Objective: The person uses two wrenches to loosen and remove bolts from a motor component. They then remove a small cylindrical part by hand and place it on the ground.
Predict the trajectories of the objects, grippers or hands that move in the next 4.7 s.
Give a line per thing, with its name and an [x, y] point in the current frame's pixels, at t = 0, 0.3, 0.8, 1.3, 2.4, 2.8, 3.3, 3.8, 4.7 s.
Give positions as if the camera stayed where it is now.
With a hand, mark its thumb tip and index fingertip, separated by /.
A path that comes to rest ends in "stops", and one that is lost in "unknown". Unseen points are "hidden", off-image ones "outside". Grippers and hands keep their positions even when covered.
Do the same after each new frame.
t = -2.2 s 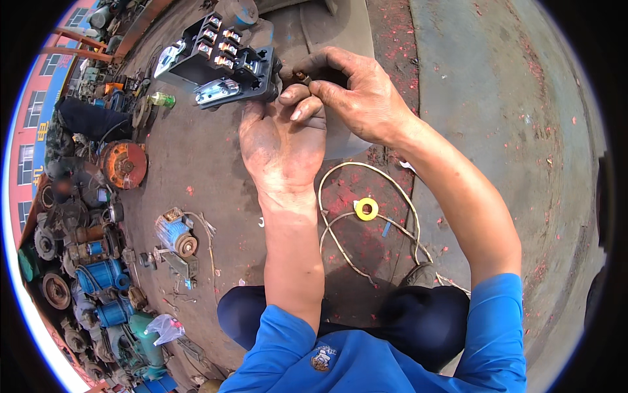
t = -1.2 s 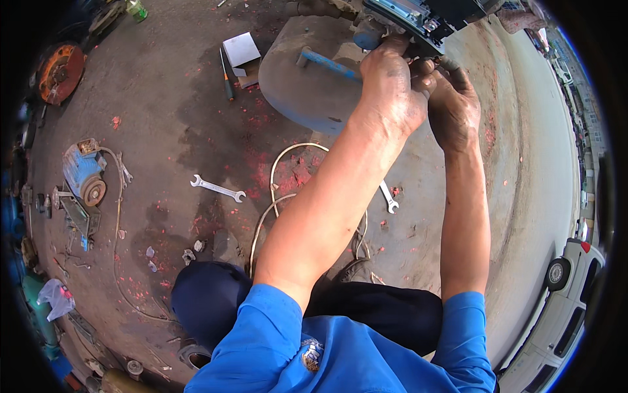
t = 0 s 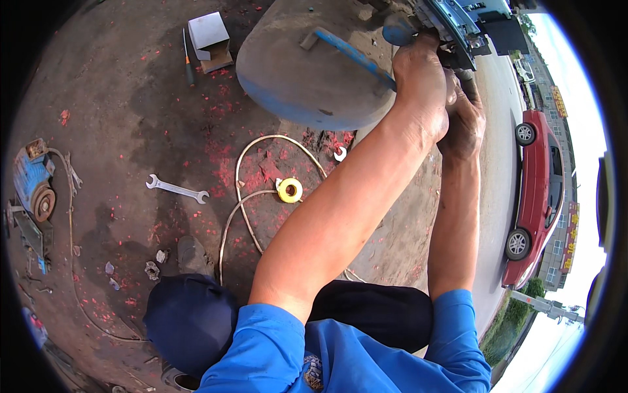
left hand: [432, 34]/[446, 46] [434, 36]/[448, 48] [435, 40]/[452, 49] [436, 36]/[454, 41] [430, 30]/[446, 42] [428, 43]/[441, 51] [411, 62]/[432, 75] [418, 74]/[435, 73] [417, 71]/[408, 68]
right hand: [452, 83]/[448, 63] [452, 84]/[448, 64] [452, 85]/[448, 64] [454, 87]/[451, 64] [452, 85]/[450, 63] [449, 84]/[446, 61] [441, 78]/[438, 62] [438, 76]/[434, 61] [427, 54]/[430, 46]

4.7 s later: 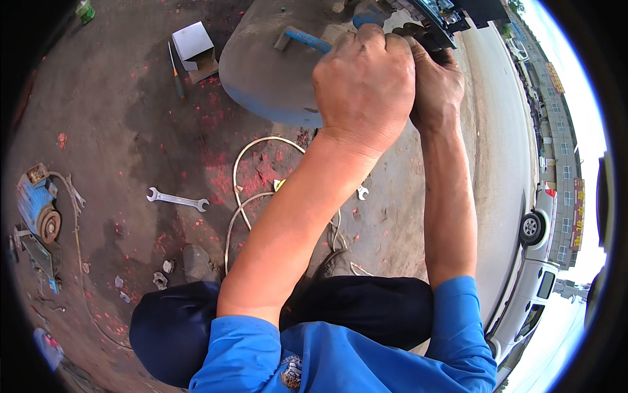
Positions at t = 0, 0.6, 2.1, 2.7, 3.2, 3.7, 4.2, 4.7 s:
left hand: [396, 59]/[386, 56] [388, 59]/[382, 60] [399, 49]/[391, 49] [401, 48]/[394, 43] [383, 45]/[379, 47] [389, 40]/[384, 44] stops
right hand: [407, 40]/[410, 32] [409, 38]/[408, 32] [421, 34]/[411, 19] [430, 44]/[415, 27] [420, 26]/[404, 11] [421, 26]/[405, 7] stops

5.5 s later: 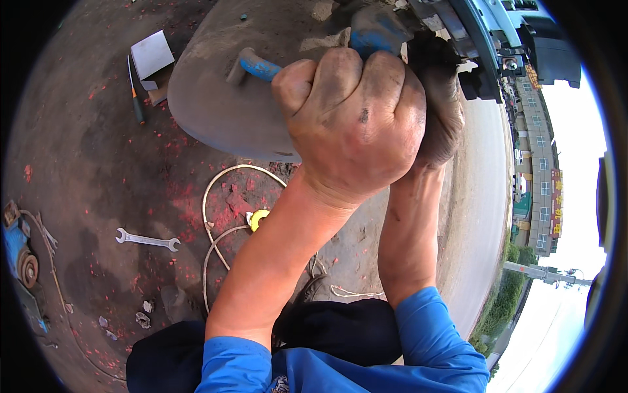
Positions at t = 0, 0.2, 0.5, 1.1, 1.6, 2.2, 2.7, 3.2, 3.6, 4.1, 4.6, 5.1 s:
thin metal tube with brass nut: hidden hidden hidden hidden hidden hidden hidden hidden [407, 48] [386, 59] [402, 59] [401, 34]
left hand: [406, 90]/[399, 83] [399, 87]/[391, 79] [398, 81]/[400, 77] [396, 82]/[400, 81] [396, 81]/[397, 84] [403, 87]/[405, 87] [397, 81]/[402, 80] [366, 80]/[368, 64] [362, 76]/[350, 63] [374, 74]/[357, 51] [379, 68]/[377, 31] [384, 47]/[370, 16]
right hand: [451, 79]/[430, 43] [445, 75]/[422, 39] [449, 73]/[428, 38] [447, 71]/[424, 36] [445, 69]/[424, 36] [446, 80]/[430, 50] [439, 81]/[423, 51] [438, 61]/[409, 42] [392, 79]/[395, 58] [368, 99]/[361, 82] [377, 98]/[375, 91] [374, 82]/[364, 80]

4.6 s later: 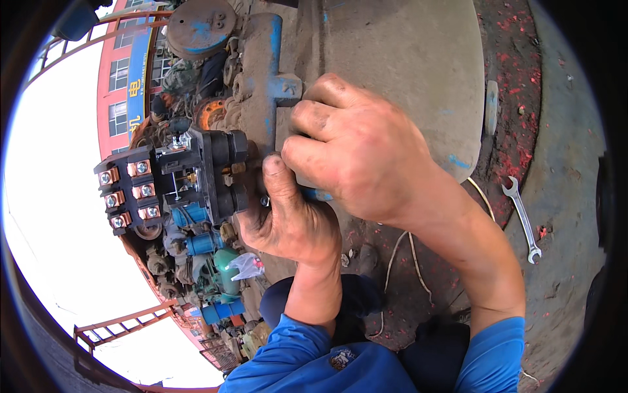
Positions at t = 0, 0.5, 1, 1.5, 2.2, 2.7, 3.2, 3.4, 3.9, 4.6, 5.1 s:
thin metal tube with brass nut: [245, 169] [230, 159] [262, 162] [275, 160] [279, 164] stops
left hand: [264, 166]/[246, 146] [249, 157]/[240, 139] [244, 173]/[248, 157] [241, 165]/[250, 164] [248, 169]/[248, 166] [247, 169]/[250, 163] [247, 174]/[254, 162] [242, 173]/[247, 157] [238, 165]/[245, 154] [243, 173]/[244, 156] [249, 169]/[242, 148]
right hand: [308, 169]/[314, 158] [288, 163]/[299, 154] [318, 164]/[313, 157] [307, 170]/[313, 160] [310, 170]/[308, 159] [310, 167]/[307, 159] [308, 168]/[307, 162] [308, 172]/[306, 164] [309, 171]/[306, 161] stops

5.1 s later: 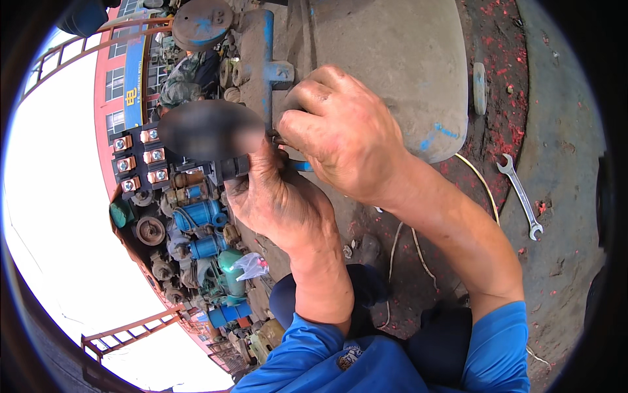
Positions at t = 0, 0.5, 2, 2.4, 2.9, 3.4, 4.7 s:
small silver threaded fitting: hidden hidden [389, 218] [377, 230] [385, 236] [315, 214] [289, 153]
thin metal tube with brass nut: [277, 140] [275, 139] [320, 76] [320, 76] [320, 76] [320, 76] [397, 62]
left hand: [248, 141]/[241, 124] [252, 142]/[244, 127] [350, 215]/[397, 183] [360, 237]/[385, 207] [368, 220]/[399, 212] [304, 218]/[321, 203] [273, 176]/[304, 142]
right hand: [306, 142]/[302, 132] [294, 142]/[307, 135] [412, 236]/[400, 220] [400, 234]/[388, 228] [399, 242]/[386, 230] [325, 174]/[301, 141] [358, 107]/[363, 84]

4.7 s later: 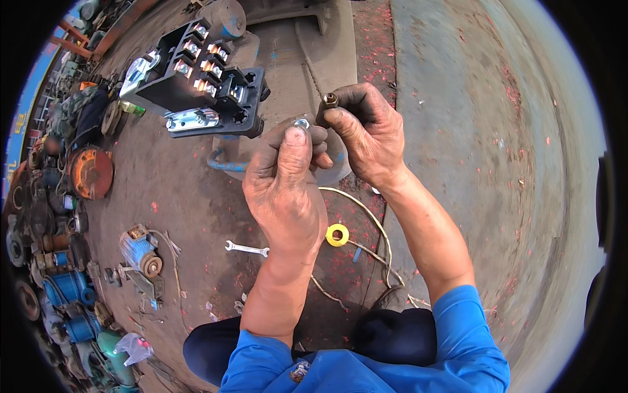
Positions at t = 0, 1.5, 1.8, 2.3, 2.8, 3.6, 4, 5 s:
small silver threaded fitting: [301, 124] [313, 144] [312, 148] [304, 144] [295, 140] [290, 148] [287, 153] [284, 154]
thin metal tube with brass nut: [330, 100] [326, 133] [316, 133] [316, 123] [310, 116] [275, 126] stops
left hand: [291, 136]/[304, 123] [343, 127]/[332, 118] [335, 133]/[329, 123] [316, 124]/[320, 112] [300, 145]/[295, 120] [283, 143]/[290, 125] [310, 139]/[296, 122] [306, 128]/[293, 122]
right hand: [325, 114]/[328, 102] [332, 133]/[343, 121] [329, 134]/[339, 123] [332, 132]/[340, 121] [327, 128]/[333, 117] [309, 136]/[315, 121] [309, 138]/[314, 119] [321, 136]/[337, 128]

